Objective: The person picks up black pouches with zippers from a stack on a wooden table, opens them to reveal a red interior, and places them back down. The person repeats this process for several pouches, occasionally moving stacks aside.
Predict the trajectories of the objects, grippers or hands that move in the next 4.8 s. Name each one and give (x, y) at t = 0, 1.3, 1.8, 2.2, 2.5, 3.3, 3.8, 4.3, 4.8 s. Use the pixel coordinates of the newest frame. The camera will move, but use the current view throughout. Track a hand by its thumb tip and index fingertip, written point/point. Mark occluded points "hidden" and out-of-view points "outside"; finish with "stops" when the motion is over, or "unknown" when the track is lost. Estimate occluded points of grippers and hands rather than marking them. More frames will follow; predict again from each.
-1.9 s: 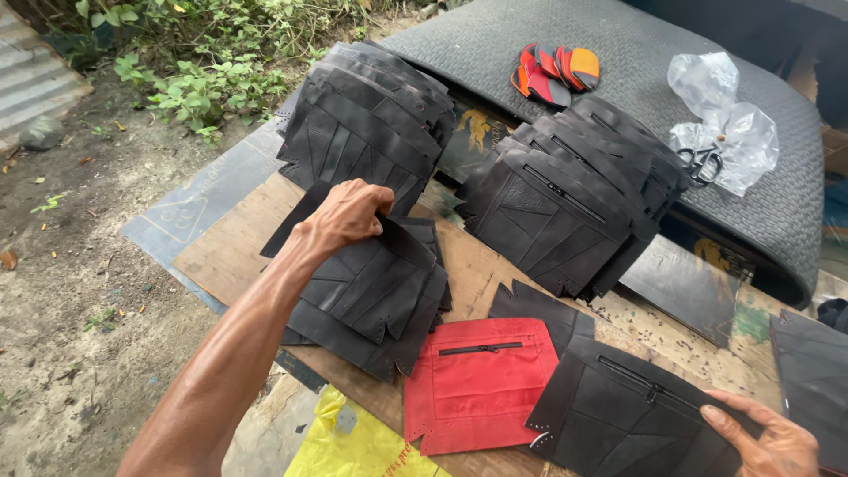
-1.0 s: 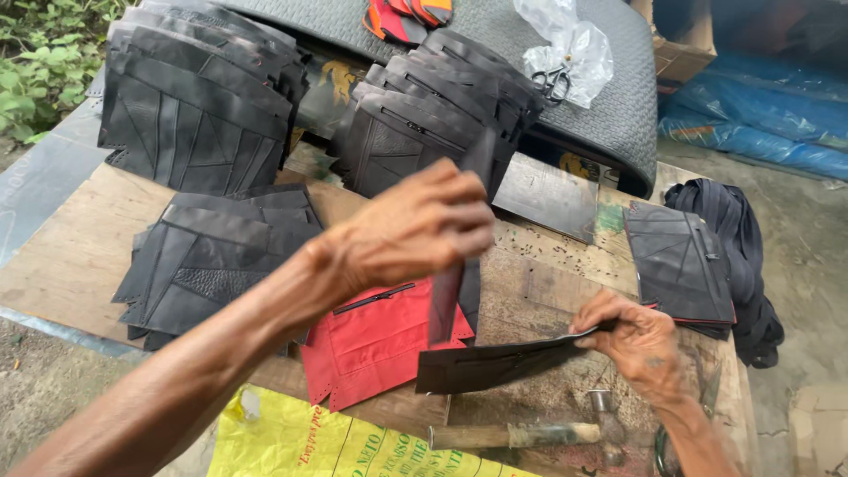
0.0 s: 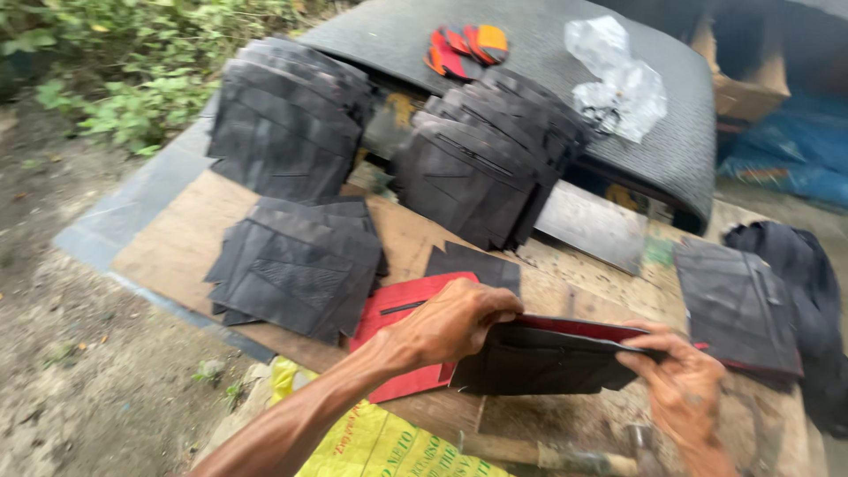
black leather pouch panel with zipper: (554, 360) (591, 330) (590, 338) (593, 345) (593, 336) (569, 354) (619, 336) (620, 328) (626, 315)
black leather panel with textured patch: (294, 272) (293, 278) (291, 282) (311, 224) (373, 244) (590, 313) (621, 308) hidden hidden
left hand: (488, 312)/(516, 303) (343, 222)/(336, 199) (346, 221)/(341, 208) (319, 152)/(335, 138) (293, 68)/(311, 28) (533, 335)/(539, 318) (551, 314)/(545, 280) (565, 296)/(564, 277) (565, 265)/(570, 259)
right hand: (627, 359)/(633, 346) (671, 340)/(681, 336) (673, 353)/(679, 339) (678, 358)/(678, 341) (682, 354)/(682, 337) (658, 325)/(667, 311) (671, 350)/(730, 328) (667, 346)/(672, 326) (699, 316)/(693, 298)

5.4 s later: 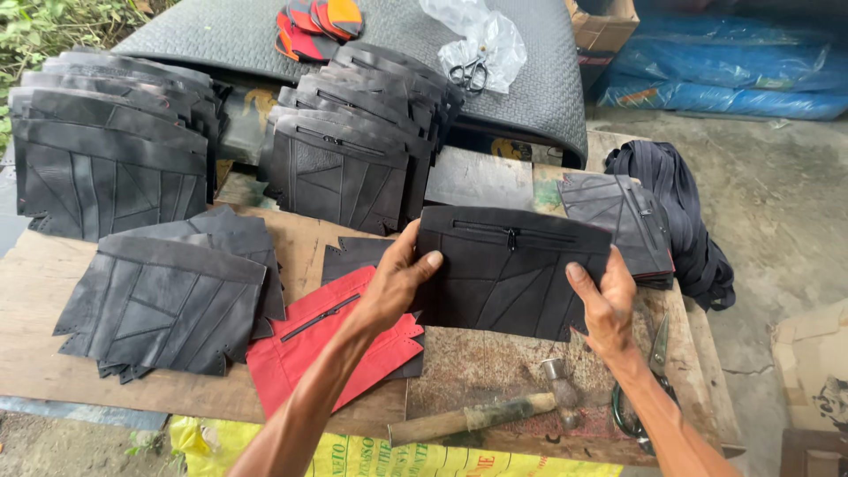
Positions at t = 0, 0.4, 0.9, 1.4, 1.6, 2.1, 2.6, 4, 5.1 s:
black leather pouch panel with zipper: (510, 273) (520, 271) (626, 203) (621, 227) stops
red pouch panel with zipper: (329, 342) (329, 342) (329, 342) (329, 342) (329, 342) (329, 342) (335, 347) (213, 304) (213, 304)
black zippered panel with textured patch: (338, 176) (338, 176) (338, 176) (338, 176) (338, 176) (338, 176) (319, 173) (512, 248) (481, 279)
black leather pouch panel: (355, 257) (355, 257) (355, 257) (355, 257) (355, 257) (355, 257) (355, 257) (367, 306) (513, 236)
left hand: (442, 252)/(443, 212) (448, 253)/(443, 195) (408, 256)/(392, 222) (362, 275)/(360, 252) (303, 259)/(302, 242) (306, 357)/(281, 320) (338, 379)/(311, 329) (411, 392)/(412, 314) (402, 273)/(414, 261)
right hand: (572, 266)/(578, 246) (575, 272)/(584, 248) (645, 241)/(667, 225) (642, 268)/(654, 268) (594, 262)/(612, 246) (398, 206)/(408, 181) (377, 201)/(394, 185) (565, 241)/(574, 217) (552, 261)/(560, 246)

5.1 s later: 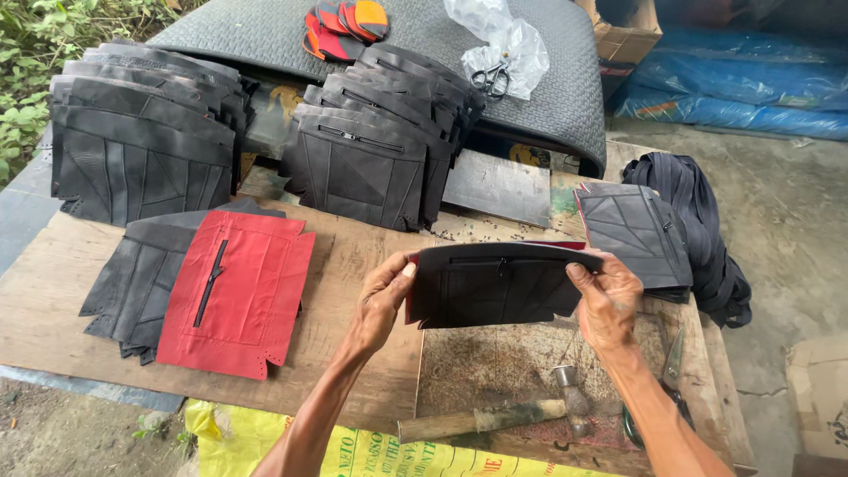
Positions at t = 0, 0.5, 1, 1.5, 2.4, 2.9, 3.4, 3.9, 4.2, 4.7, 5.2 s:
black zippered panel with textured patch: (497, 285) (503, 304) (498, 309) (476, 295) (481, 289) (496, 295) (493, 300) (491, 299) (484, 306) (469, 300) (440, 253)
black leather pouch panel: (530, 244) (513, 270) hidden hidden hidden hidden hidden hidden hidden hidden hidden
left hand: (419, 276)/(431, 265) (446, 290)/(445, 254) (441, 278)/(440, 257) (414, 259)/(417, 241) (422, 261)/(423, 238) (424, 263)/(435, 245) (427, 260)/(411, 231) (426, 264)/(408, 247) (412, 255)/(398, 252) (411, 261)/(411, 241) (378, 219)/(379, 199)
right hand: (568, 270)/(576, 255) (561, 302)/(572, 270) (563, 294)/(580, 257) (561, 348)/(564, 236) (565, 282)/(580, 248) (575, 283)/(581, 254) (575, 286)/(580, 259) (573, 290)/(582, 262) (566, 295)/(574, 269) (557, 282)/(560, 252) (534, 313)/(538, 251)

